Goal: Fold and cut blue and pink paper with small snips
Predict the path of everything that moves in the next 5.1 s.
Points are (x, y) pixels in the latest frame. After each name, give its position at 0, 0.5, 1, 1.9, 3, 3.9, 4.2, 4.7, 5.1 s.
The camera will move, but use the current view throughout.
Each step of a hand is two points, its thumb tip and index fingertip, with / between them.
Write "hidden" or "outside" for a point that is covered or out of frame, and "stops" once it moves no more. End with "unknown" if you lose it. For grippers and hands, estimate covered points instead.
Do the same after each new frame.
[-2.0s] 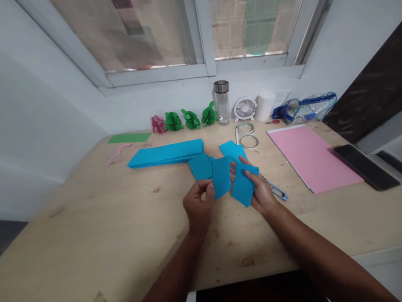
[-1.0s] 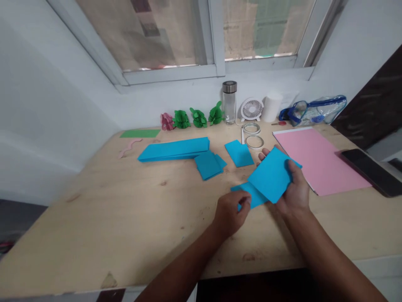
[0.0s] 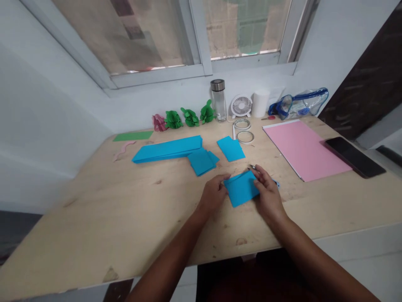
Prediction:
small snips with light blue handles: (264, 175) (262, 175) (262, 173) (272, 195) (273, 204) (276, 206) (276, 206) (277, 205) (279, 203)
left hand: (223, 188)/(231, 177) (242, 207)/(240, 193) (245, 205)/(245, 195) (247, 204)/(247, 196) (248, 202)/(241, 201) (249, 202)/(242, 201) (249, 203)/(242, 202) (248, 201)/(242, 201) (246, 197)/(243, 199)
right hand: (253, 179)/(255, 166) (263, 178)/(260, 168) (263, 177)/(265, 177) (273, 202)/(275, 208) (276, 211)/(281, 217) (279, 212)/(282, 216) (279, 212)/(282, 216) (279, 209)/(281, 214) (281, 210)/(285, 215)

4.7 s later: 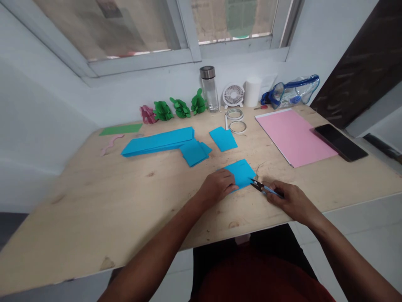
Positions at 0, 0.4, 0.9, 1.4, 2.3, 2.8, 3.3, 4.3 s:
small snips with light blue handles: (266, 189) (268, 187) (268, 188) (269, 188) (264, 177) (259, 174) (257, 171) (274, 153)
left hand: (239, 188)/(234, 188) (237, 185)/(234, 187) (234, 183)/(236, 184) (233, 182)/(238, 181) (233, 187)/(240, 179) (233, 187)/(247, 179) (231, 190)/(244, 179) (233, 191)/(245, 180)
right hand: (269, 194)/(271, 198) (271, 194)/(274, 199) (272, 196)/(275, 200) (272, 195)/(275, 200) (264, 183)/(266, 188) (257, 178)/(260, 182) (255, 171)/(259, 181) (272, 155)/(273, 164)

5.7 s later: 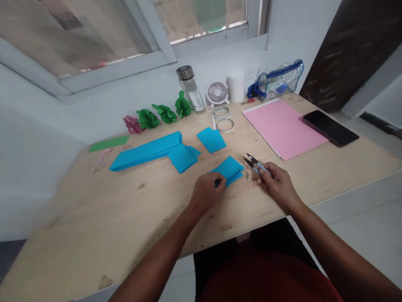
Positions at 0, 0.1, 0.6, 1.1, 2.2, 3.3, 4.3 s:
small snips with light blue handles: (258, 166) (258, 166) (258, 166) (257, 166) (243, 177) (257, 177) (257, 178)
blue paper rectangles: (227, 173) (228, 174) (227, 175) (227, 175) (223, 183) (213, 165) (175, 168)
left hand: (222, 180)/(224, 185) (220, 178)/(222, 185) (217, 176)/(212, 185) (217, 174)/(218, 179) (224, 174)/(221, 172) (208, 171)/(212, 165) (182, 163)/(184, 160)
right hand: (258, 168)/(257, 174) (258, 169)/(257, 174) (258, 169)/(256, 173) (258, 169)/(256, 173) (243, 174)/(241, 176) (257, 177)/(254, 175) (257, 177)/(254, 175)

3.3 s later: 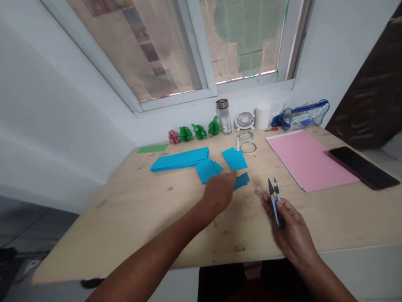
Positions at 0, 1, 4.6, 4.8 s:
blue paper rectangles: (240, 180) (208, 178) (214, 166) (214, 166)
left hand: (229, 187)/(234, 182) (208, 175)/(209, 173) unknown

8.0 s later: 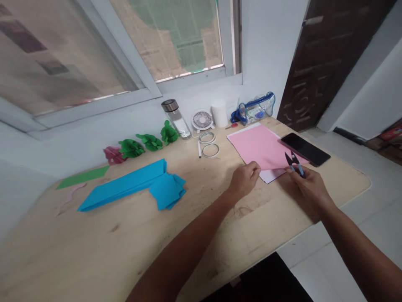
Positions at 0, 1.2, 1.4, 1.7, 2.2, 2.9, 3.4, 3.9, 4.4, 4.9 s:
small snips with light blue handles: (295, 164) (240, 199) (231, 203) (213, 206) (211, 204) (221, 237) (180, 261) (170, 261) (169, 257) (169, 255)
pink paper sheet: (266, 148) (181, 273) (172, 283) (166, 287) (162, 287) (160, 277) (145, 276) (145, 273) stops
left hand: (258, 171)/(260, 174) outside outside outside outside outside outside/(125, 297) (113, 298)/(121, 301) (112, 298)/(120, 299) (113, 296)/(121, 298)
right hand: (286, 169)/(287, 173) (233, 214)/(232, 199) (225, 217)/(234, 215) (209, 221)/(221, 220) (204, 217)/(207, 198) (212, 245)/(208, 238) (183, 261)/(170, 258) (175, 257)/(166, 258) (172, 255)/(164, 255) (173, 253)/(165, 253)

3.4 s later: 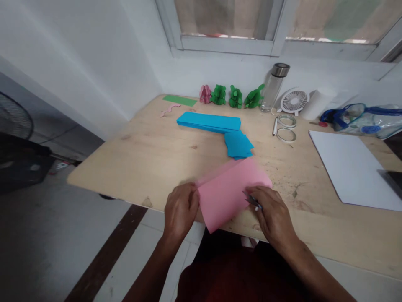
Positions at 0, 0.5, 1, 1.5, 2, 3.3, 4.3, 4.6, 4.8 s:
small snips with light blue handles: (253, 201) (238, 196) (237, 192) (236, 191) (236, 192) (237, 199) (308, 195) (294, 182) (283, 191)
pink paper sheet: (230, 191) (225, 190) (224, 190) (223, 190) (224, 190) (229, 203) (273, 198) (249, 180) (241, 190)
left hand: (196, 193)/(198, 193) (192, 188)/(192, 193) (190, 187)/(191, 192) (191, 187)/(191, 191) (191, 187)/(191, 189) (195, 203)/(194, 207) (263, 269)/(284, 270) (279, 278)/(279, 257) (263, 248)/(268, 239)
right hand: (256, 203)/(246, 193) (244, 195)/(234, 191) (241, 193)/(233, 188) (241, 192)/(233, 188) (239, 193)/(233, 189) (245, 198)/(237, 198) (294, 190)/(277, 188) (285, 179)/(271, 179) (272, 186)/(266, 194)

